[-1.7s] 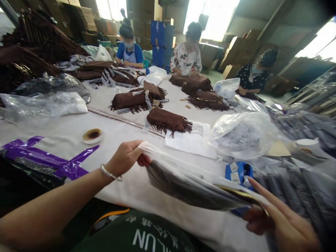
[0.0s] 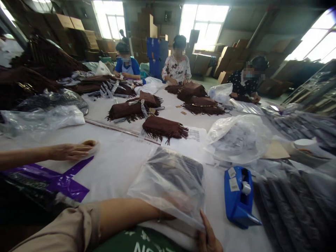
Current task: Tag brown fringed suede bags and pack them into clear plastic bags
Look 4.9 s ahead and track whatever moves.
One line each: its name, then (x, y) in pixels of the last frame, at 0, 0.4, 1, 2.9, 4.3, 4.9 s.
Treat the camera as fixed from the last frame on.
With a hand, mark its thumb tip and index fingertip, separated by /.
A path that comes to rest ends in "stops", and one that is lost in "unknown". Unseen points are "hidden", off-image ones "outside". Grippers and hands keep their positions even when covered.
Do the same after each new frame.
clear plastic packing bag: (169, 188) (171, 188) (175, 188) stops
left hand: (167, 202)/(170, 197) (167, 238)/(175, 241) (134, 201)/(150, 193) unknown
right hand: (203, 228)/(201, 214) (203, 225)/(208, 211) (211, 238)/(195, 216) (239, 136)/(243, 135) (180, 201)/(184, 187) (163, 209)/(162, 197)

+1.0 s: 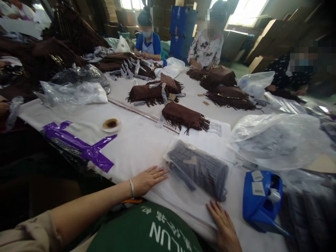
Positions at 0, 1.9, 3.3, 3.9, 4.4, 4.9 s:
right hand: (223, 230)/(209, 207) (277, 138)/(280, 137) (197, 191)/(203, 179) (180, 195)/(179, 184) (220, 231)/(210, 220) (223, 225)/(219, 209)

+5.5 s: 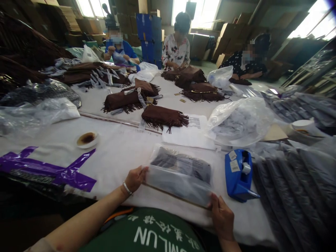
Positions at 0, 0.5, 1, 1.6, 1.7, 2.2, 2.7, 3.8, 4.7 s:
brown fringed suede bag: (181, 169) (183, 179) (180, 177) (178, 173) (178, 172) (178, 173) (179, 175) (181, 175) (187, 178)
left hand: (147, 169)/(147, 173) (175, 175)/(173, 168) (184, 177)/(180, 177) (183, 174)/(181, 175) (183, 174)/(180, 175) (184, 174)/(181, 175) (183, 174)/(180, 175) (183, 178)/(179, 175) (161, 167)/(160, 168)
right hand: (213, 197)/(211, 205) (211, 197)/(209, 203) (211, 192)/(210, 196) (268, 193)/(257, 188) (261, 187)/(250, 183) (268, 196)/(262, 191) (264, 208)/(280, 207) (197, 174)/(201, 162) (163, 168)/(168, 169)

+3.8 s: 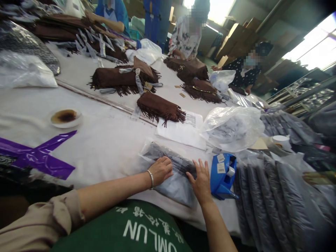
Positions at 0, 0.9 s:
left hand: (174, 174)/(171, 172) (153, 162)/(151, 162)
right hand: (188, 172)/(194, 161) (154, 162)/(159, 164)

